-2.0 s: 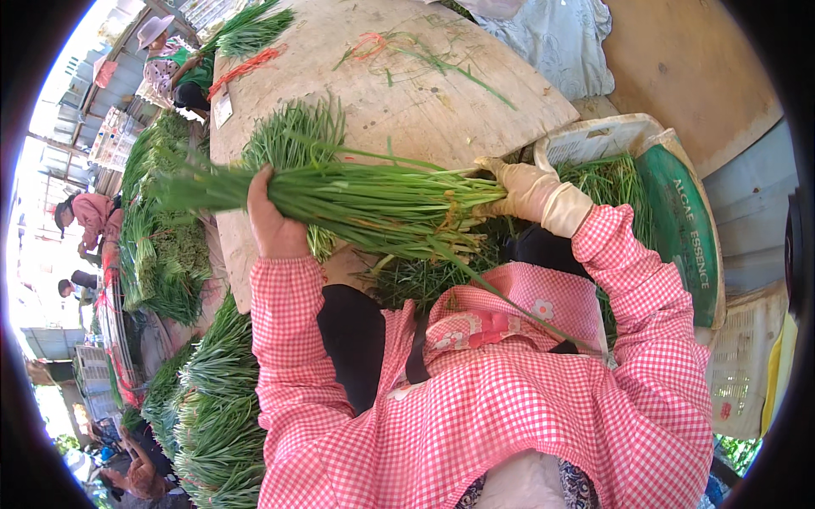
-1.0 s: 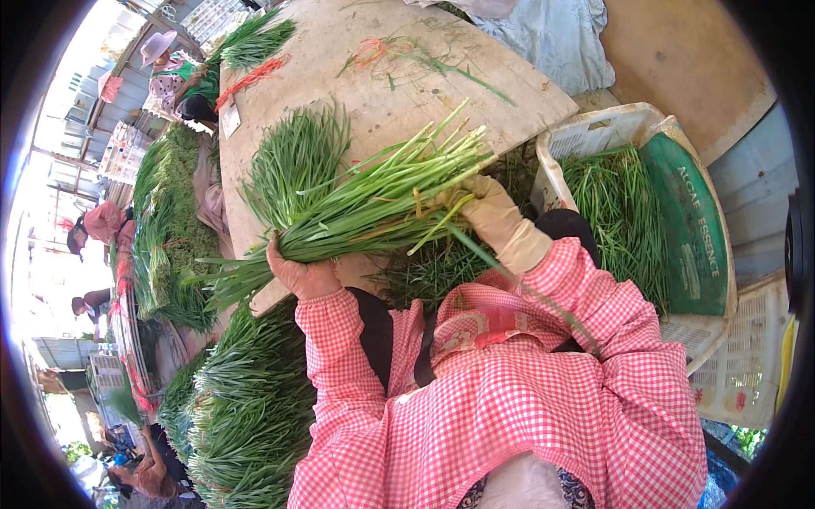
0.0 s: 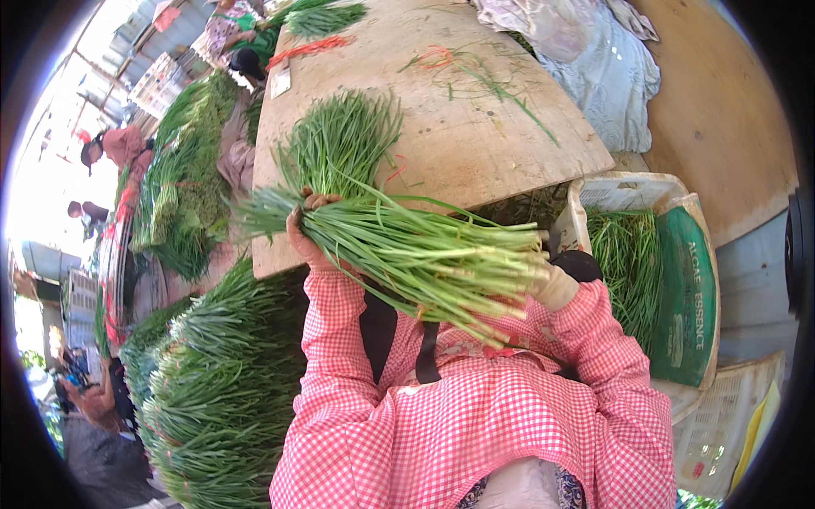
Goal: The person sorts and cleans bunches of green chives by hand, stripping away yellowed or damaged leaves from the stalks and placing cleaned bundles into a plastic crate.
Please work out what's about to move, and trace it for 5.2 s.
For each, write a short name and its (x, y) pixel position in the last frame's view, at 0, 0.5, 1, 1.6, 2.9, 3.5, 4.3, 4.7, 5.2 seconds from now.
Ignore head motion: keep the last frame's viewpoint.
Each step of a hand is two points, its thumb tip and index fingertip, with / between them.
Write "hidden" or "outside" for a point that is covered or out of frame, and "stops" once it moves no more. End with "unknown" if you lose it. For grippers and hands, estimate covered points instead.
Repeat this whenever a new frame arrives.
bunch of green chives: (401, 248) (384, 255) (405, 240) (405, 237) (401, 249) (396, 247) (395, 237) (391, 233) (389, 241)
left hand: (294, 211)/(303, 190) (279, 221)/(287, 199) (308, 227)/(317, 219) (309, 242)/(320, 235) (307, 250)/(319, 241) (306, 251)/(318, 243) (306, 252)/(316, 239) (306, 251)/(319, 238) (306, 250)/(312, 244)
right hand: (513, 261)/(491, 252) (648, 235)/(630, 239) (507, 196)/(506, 196) (455, 252)/(472, 237) (529, 212)/(517, 215) (471, 250)/(471, 229) (554, 231)/(549, 218) (522, 250)/(517, 232) (458, 312)/(451, 309)

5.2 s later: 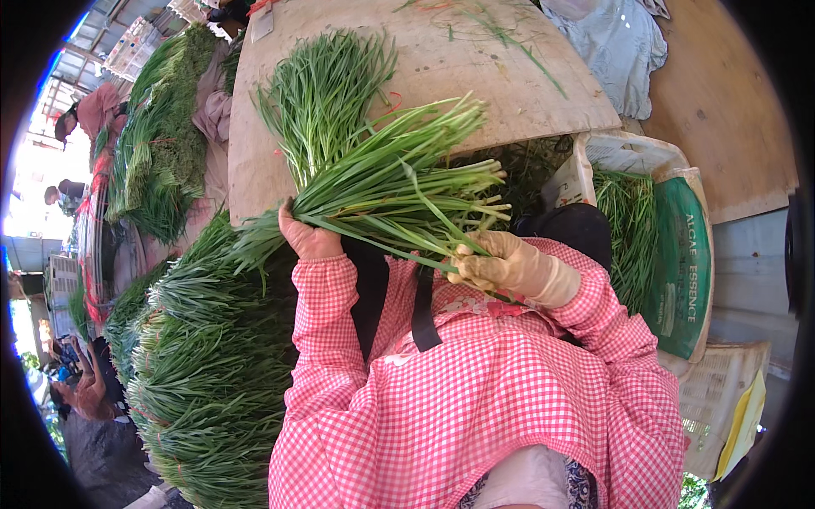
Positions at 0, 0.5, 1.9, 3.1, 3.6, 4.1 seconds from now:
bunch of green chives: (379, 185) (361, 176) (375, 192) (348, 175) (357, 178) (352, 180)
left hand: (287, 197)/(295, 190) (274, 190)/(285, 180) (305, 193)/(314, 182) (252, 205)/(265, 187) (256, 204)/(272, 185) (261, 209)/(275, 191)
right hand: (467, 262)/(458, 259) (610, 259)/(583, 256) (421, 228)/(422, 204) (541, 201)/(516, 200) (451, 218)/(451, 242) (511, 211)/(507, 190)

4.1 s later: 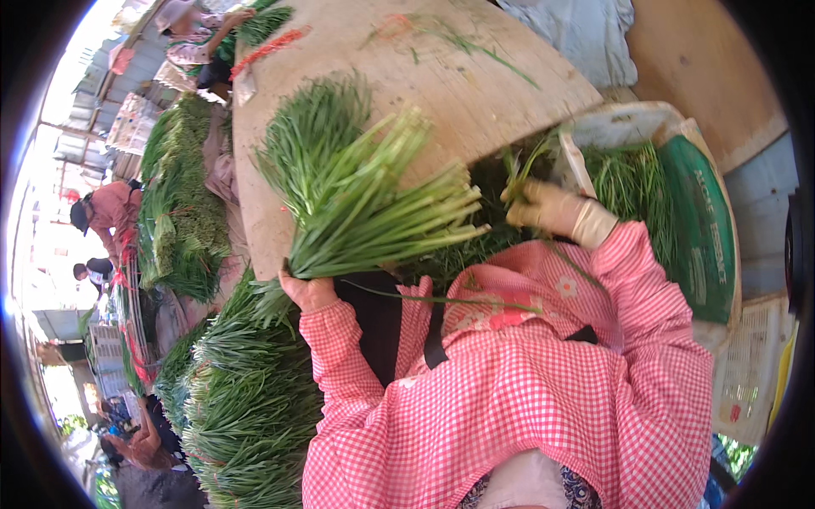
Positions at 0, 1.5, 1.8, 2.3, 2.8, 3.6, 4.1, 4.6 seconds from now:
bunch of green chives: (360, 216) (349, 228) (351, 240) (342, 263) (351, 270) (347, 226) (359, 231) (363, 221)
left hand: (282, 257)/(292, 239) (252, 247)/(256, 240) (260, 245)/(260, 233) (237, 273)/(232, 255) (241, 272)/(239, 252) (274, 268)/(284, 252) (284, 258)/(295, 242) (285, 261)/(293, 245)
right hand: (511, 219)/(505, 198) (543, 197)/(542, 199) (435, 250)/(427, 230) (535, 215)/(525, 192) (471, 208)/(472, 202) (503, 191)/(496, 200) (418, 228)/(407, 235) (478, 297)/(469, 267)

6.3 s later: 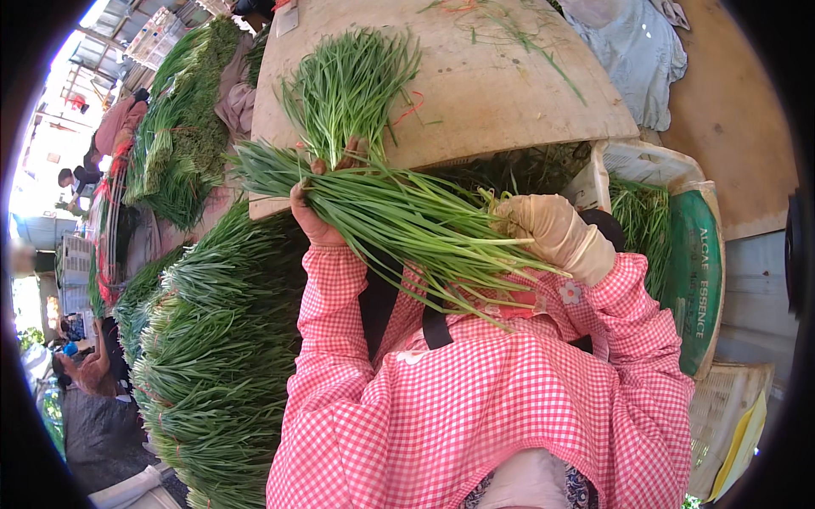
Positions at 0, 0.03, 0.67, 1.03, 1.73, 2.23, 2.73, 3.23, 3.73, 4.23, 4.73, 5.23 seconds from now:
bunch of green chives: (395, 219) (393, 221) (389, 214) (404, 201) (388, 191) (384, 202) (407, 204) (393, 206) (413, 206) (382, 196) (407, 184) (383, 179)
left hand: (302, 182)/(321, 170) (302, 185)/(321, 172) (273, 201)/(284, 193) (293, 200)/(311, 187) (297, 203)/(312, 187) (290, 208)/(305, 192) (309, 204)/(321, 192) (297, 206)/(312, 190) (305, 205)/(319, 191) (289, 207)/(302, 191) (306, 204)/(322, 188) (296, 202)/(309, 186)
right hand: (502, 230)/(496, 220) (501, 234)/(495, 224) (517, 246)/(516, 184) (483, 139)/(492, 121) (544, 149)/(536, 148) (535, 165)/(530, 170) (487, 188)/(475, 191) (577, 170)/(576, 160) (505, 166)/(488, 170) (518, 241)/(512, 184) (518, 144)/(509, 138) (492, 213)/(485, 204)

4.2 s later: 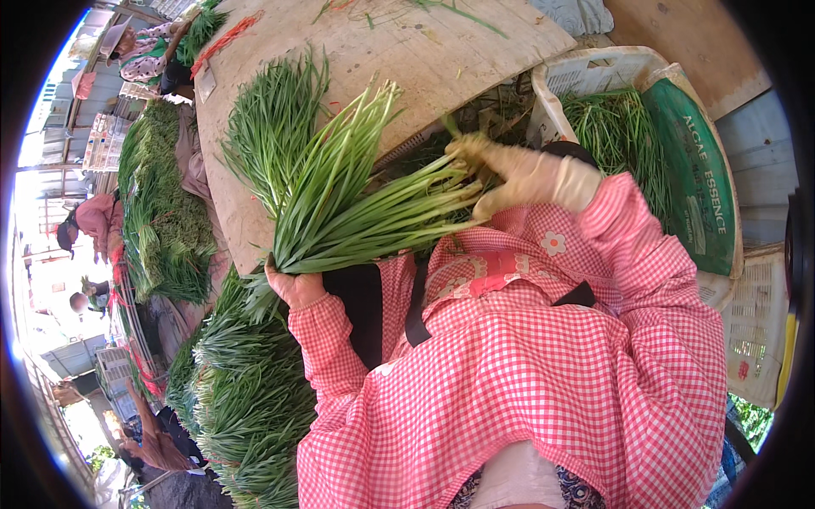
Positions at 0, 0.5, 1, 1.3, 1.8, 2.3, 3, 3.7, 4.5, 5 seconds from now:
bunch of green chives: (346, 210) (355, 194) (342, 193) (345, 197) (343, 194) (347, 202) (341, 202) (353, 202) (343, 194) (339, 200)
left hand: (266, 254)/(273, 235) (279, 246)/(287, 226) (272, 247)/(277, 228) (271, 246)/(277, 227) (268, 249)/(272, 230) (271, 252)/(276, 233) (264, 255)/(270, 236) (271, 248)/(278, 228) (267, 249)/(274, 229) (265, 255)/(271, 236)
right hand: (479, 210)/(453, 153) (443, 111)/(434, 108) (440, 192)/(436, 183) (423, 232)/(416, 251) (538, 204)/(517, 180) (428, 167)/(431, 142) (474, 174)/(464, 157) (495, 137)/(475, 140) (410, 246)/(419, 270) (498, 212)/(496, 182)

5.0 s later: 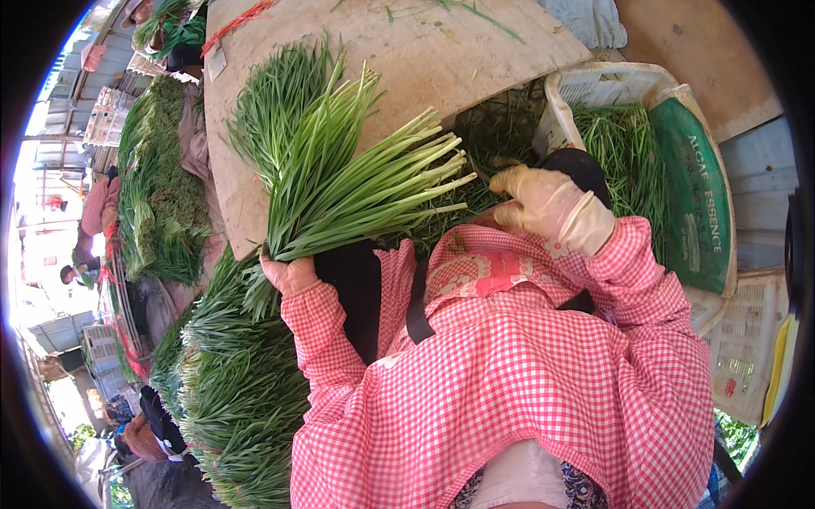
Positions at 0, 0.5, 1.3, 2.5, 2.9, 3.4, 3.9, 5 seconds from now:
bunch of green chives: (341, 191) (356, 189) (356, 187) (347, 202) (320, 221) (314, 206) (322, 201) (328, 211)
left hand: (262, 241)/(270, 222) (268, 240)/(279, 220) (266, 238)/(275, 219) (252, 231)/(262, 214) (227, 228)/(233, 218) (213, 219)/(220, 207) (217, 212)/(223, 199) (233, 220)/(239, 209)
right hand: (503, 213)/(502, 183) (432, 126)/(434, 130) (491, 142)/(486, 156) (527, 102)/(530, 71) (484, 209)/(481, 188) (518, 192)/(517, 186) (435, 275)/(403, 247) (446, 200)/(432, 181)

